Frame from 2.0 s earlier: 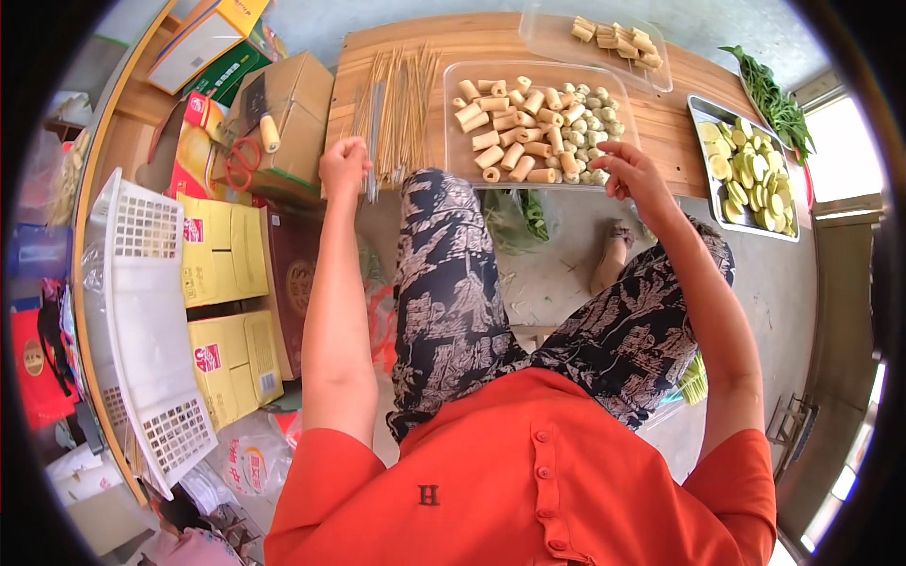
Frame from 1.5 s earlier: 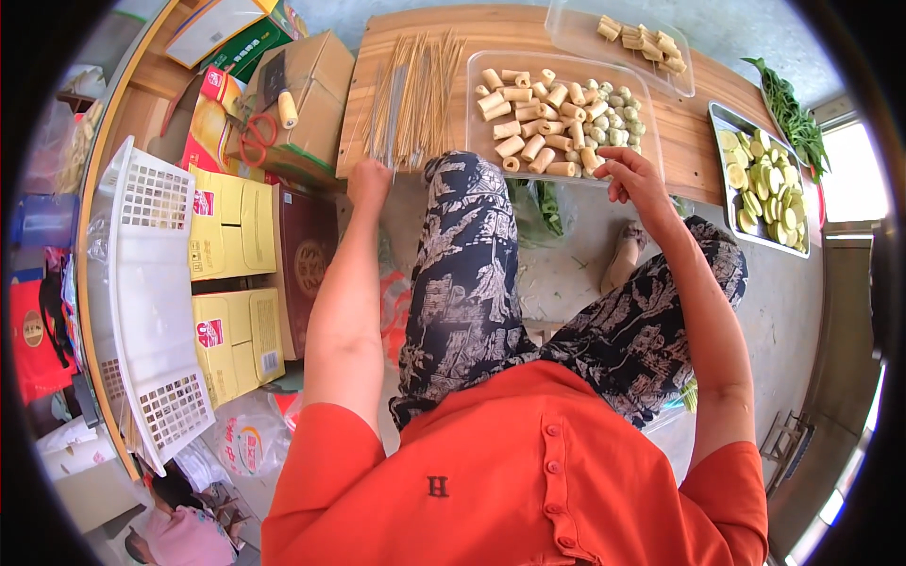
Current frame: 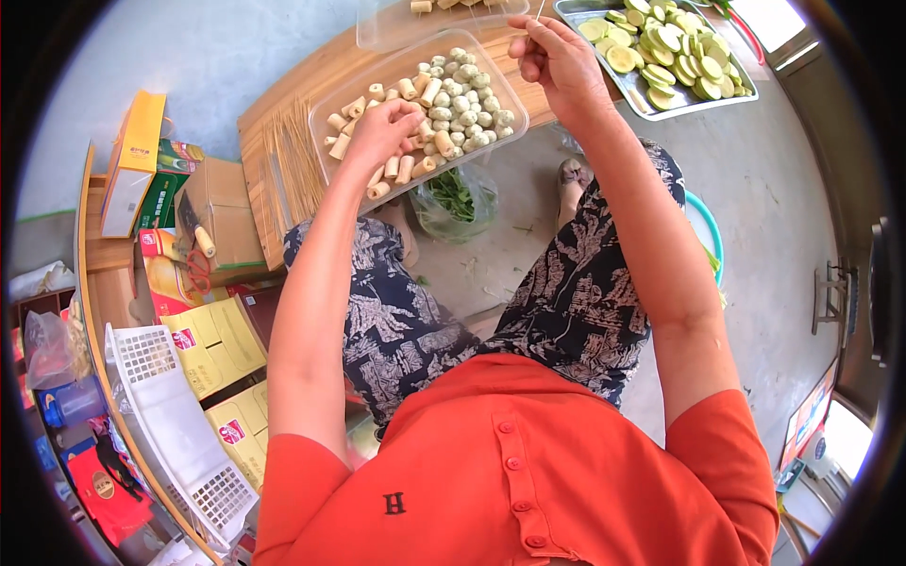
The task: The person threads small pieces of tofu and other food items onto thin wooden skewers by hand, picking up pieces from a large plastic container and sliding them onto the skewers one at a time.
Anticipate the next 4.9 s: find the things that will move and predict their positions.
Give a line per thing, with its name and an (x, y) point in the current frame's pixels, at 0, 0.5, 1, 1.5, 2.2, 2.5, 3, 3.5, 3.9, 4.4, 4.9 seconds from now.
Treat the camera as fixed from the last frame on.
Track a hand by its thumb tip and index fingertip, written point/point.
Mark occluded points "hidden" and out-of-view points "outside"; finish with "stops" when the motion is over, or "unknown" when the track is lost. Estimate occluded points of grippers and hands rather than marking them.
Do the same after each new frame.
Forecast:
thin wooden skewer: (544, 42) (499, 111) (466, 171) (460, 168) (458, 169) (457, 169) (454, 166) (464, 150) (467, 156) (472, 158) (472, 164)
beige tofu roll: hidden (401, 92) (367, 96) (360, 97) (356, 98) (358, 98) (366, 99) (408, 97) (409, 101) (414, 107) (414, 115)
beige tofu roll: hidden hidden hidden hidden hidden hidden hidden hidden hidden (355, 112) (373, 79)
left hand: (425, 119)/(423, 124) (412, 113)/(410, 105) (354, 97)/(363, 91) (344, 99)/(352, 95) (343, 100)/(351, 96) (344, 101)/(352, 96) (353, 103)/(358, 96) (360, 108)/(360, 107) (348, 140)/(351, 137) (350, 130)/(349, 119) (362, 85)/(364, 87)
right hand: (528, 29)/(508, 27) (485, 73)/(465, 84) (434, 144)/(420, 155) (428, 142)/(415, 154) unknown

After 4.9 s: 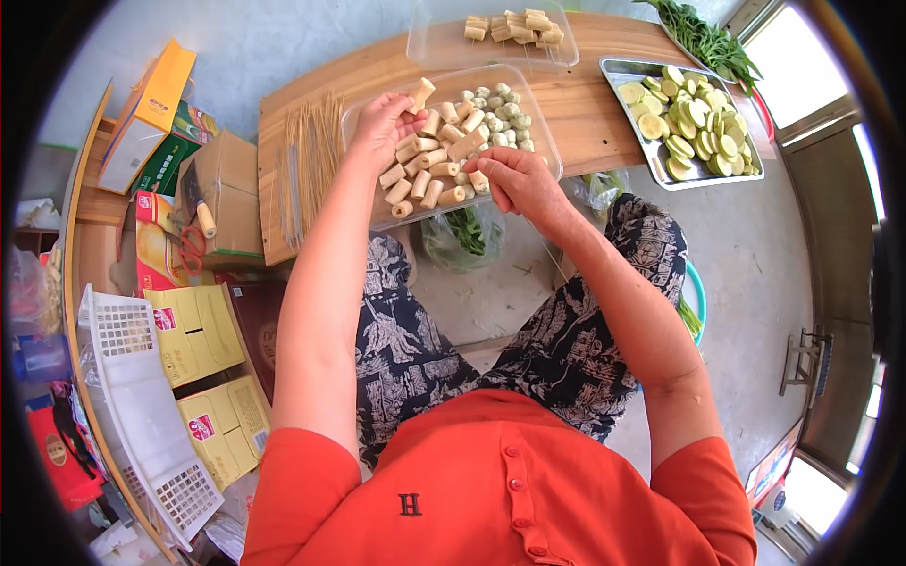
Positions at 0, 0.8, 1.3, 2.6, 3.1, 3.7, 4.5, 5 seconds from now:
thin wooden skewer: (511, 205) (506, 198) (505, 195) (503, 180) (500, 174) (502, 170) (515, 157) (515, 166)
beige tofu roll: (466, 144) (459, 143) (459, 142) (462, 132) (454, 116) (456, 115) (478, 103) (478, 113)
beige tofu roll: (420, 95) (417, 95) (418, 95) (447, 109) (444, 99) (444, 98) (467, 84) (467, 96)
left hand: (409, 99)/(409, 101) (400, 96)/(406, 99) (401, 96)/(406, 101) (433, 109)/(436, 112) (429, 103)/(436, 103) (443, 109)/(444, 100) (432, 141)/(425, 135) (423, 127)/(419, 124)
right hand: (483, 162)/(469, 176) (476, 160)/(460, 171) (475, 161)/(461, 172) (477, 148)/(462, 159) (480, 153)/(469, 162) (481, 154)/(472, 157) (499, 139)/(488, 144) (504, 153)/(494, 159)

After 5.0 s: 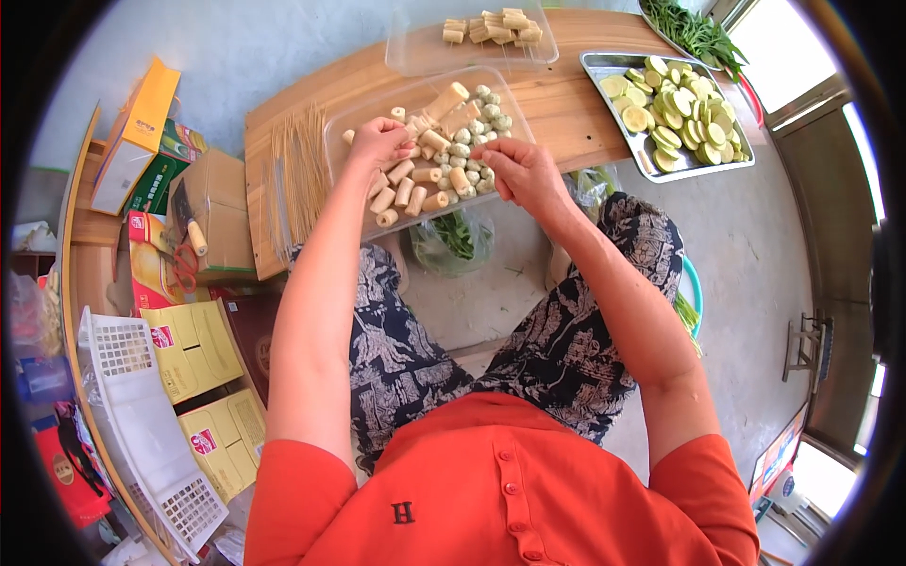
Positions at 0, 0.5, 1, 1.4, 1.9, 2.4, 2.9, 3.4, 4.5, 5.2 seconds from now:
thin wooden skewer: (498, 168) (483, 184) (481, 181) (480, 178) (477, 171) (472, 167) (465, 166) (497, 141) (483, 170) hidden
beige tofu roll: (459, 117) (437, 143) (437, 140) (436, 140) (434, 134) (429, 126) (417, 120) (473, 100) (453, 139) hidden
beige tofu roll: (447, 100) (419, 133) (421, 126) (423, 126) (422, 119) (416, 113) (406, 106) (463, 84) (438, 126) hidden
beige tofu roll: (408, 133) (387, 100) (390, 99) (394, 99) (412, 107) (406, 101) (394, 95) (453, 72) (425, 115) hidden
left hand: (407, 133)/(404, 130) (373, 106)/(378, 106) (377, 105)/(380, 105) (381, 104)/(386, 102) (397, 111)/(402, 109) (398, 105)/(401, 101) (392, 102)/(390, 98) (424, 98)/(429, 101) (374, 95)/(381, 97) (363, 95)/(372, 96)
right hand: (487, 156)/(477, 163) (471, 177)/(463, 183) (471, 174)/(462, 180) (471, 173)/(464, 178) (466, 168)/(459, 174) (461, 164)/(453, 171) (463, 165)/(454, 171) (493, 135)/(478, 140) (483, 171)/(475, 176) unknown

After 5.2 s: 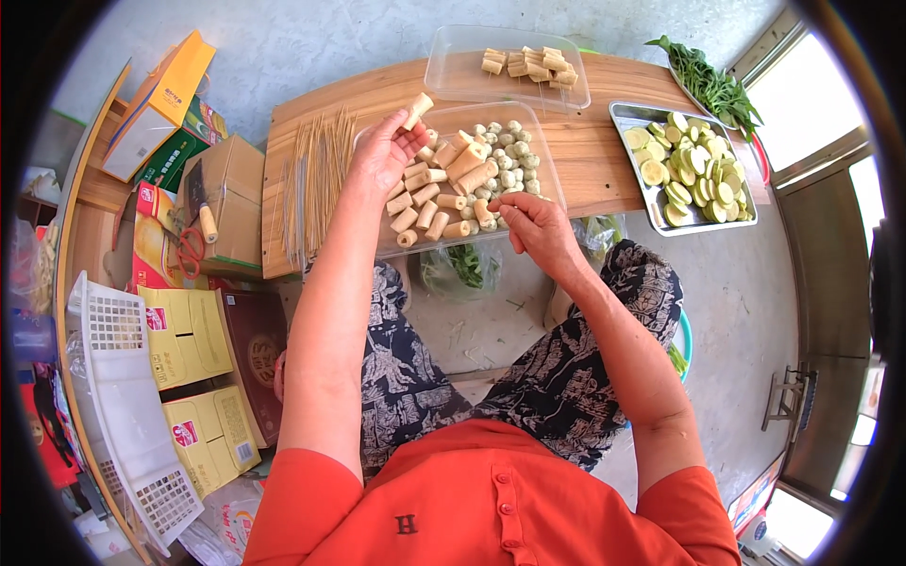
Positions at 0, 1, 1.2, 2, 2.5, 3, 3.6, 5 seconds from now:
beige tofu roll: hidden (463, 151) (463, 151) (464, 148) (463, 146) (462, 142) (467, 140) (448, 139)
beige tofu roll: hidden (441, 125) (442, 125) (437, 117) (437, 113) (436, 111) (439, 109) (427, 112)
left hand: (403, 112)/(410, 115) (427, 114)/(431, 110) (436, 120)/(434, 112) (444, 126)/(441, 118) (455, 133)/(450, 119) (452, 129)/(445, 116) (463, 134)/(461, 128) (422, 112)/(428, 106)

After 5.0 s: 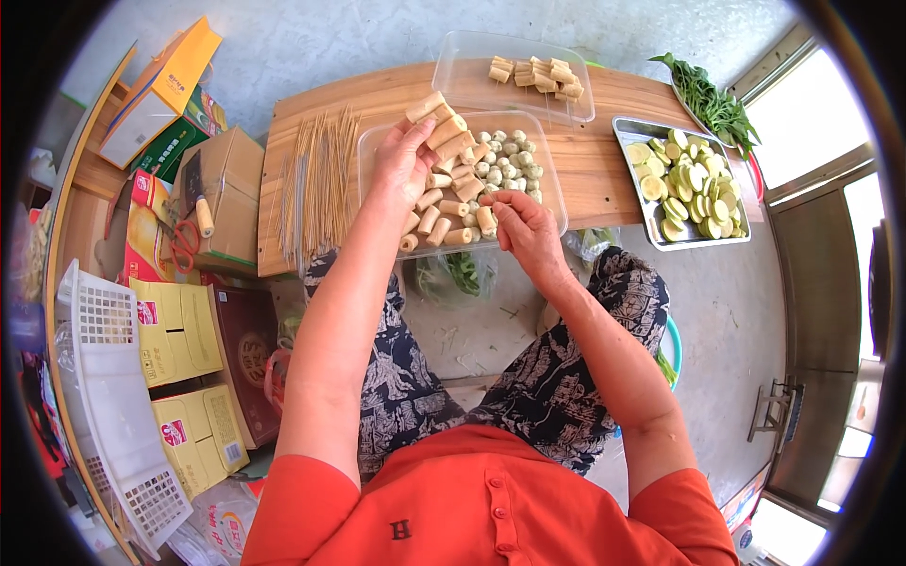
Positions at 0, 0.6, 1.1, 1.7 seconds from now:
thin wooden skewer: hidden (481, 200) (502, 166) (516, 95)
beige tofu roll: (454, 146) (445, 147) (476, 121) (513, 69)
beige tofu roll: (446, 132) (433, 135) (469, 110) (512, 64)
beige tofu roll: (436, 117) (424, 121) (461, 101) (511, 60)
beige tofu roll: (425, 106) (414, 109) (456, 91) (511, 56)
left hand: (431, 117)/(437, 111) (419, 122)/(424, 122) (388, 115)/(386, 111) (405, 113)/(412, 107)

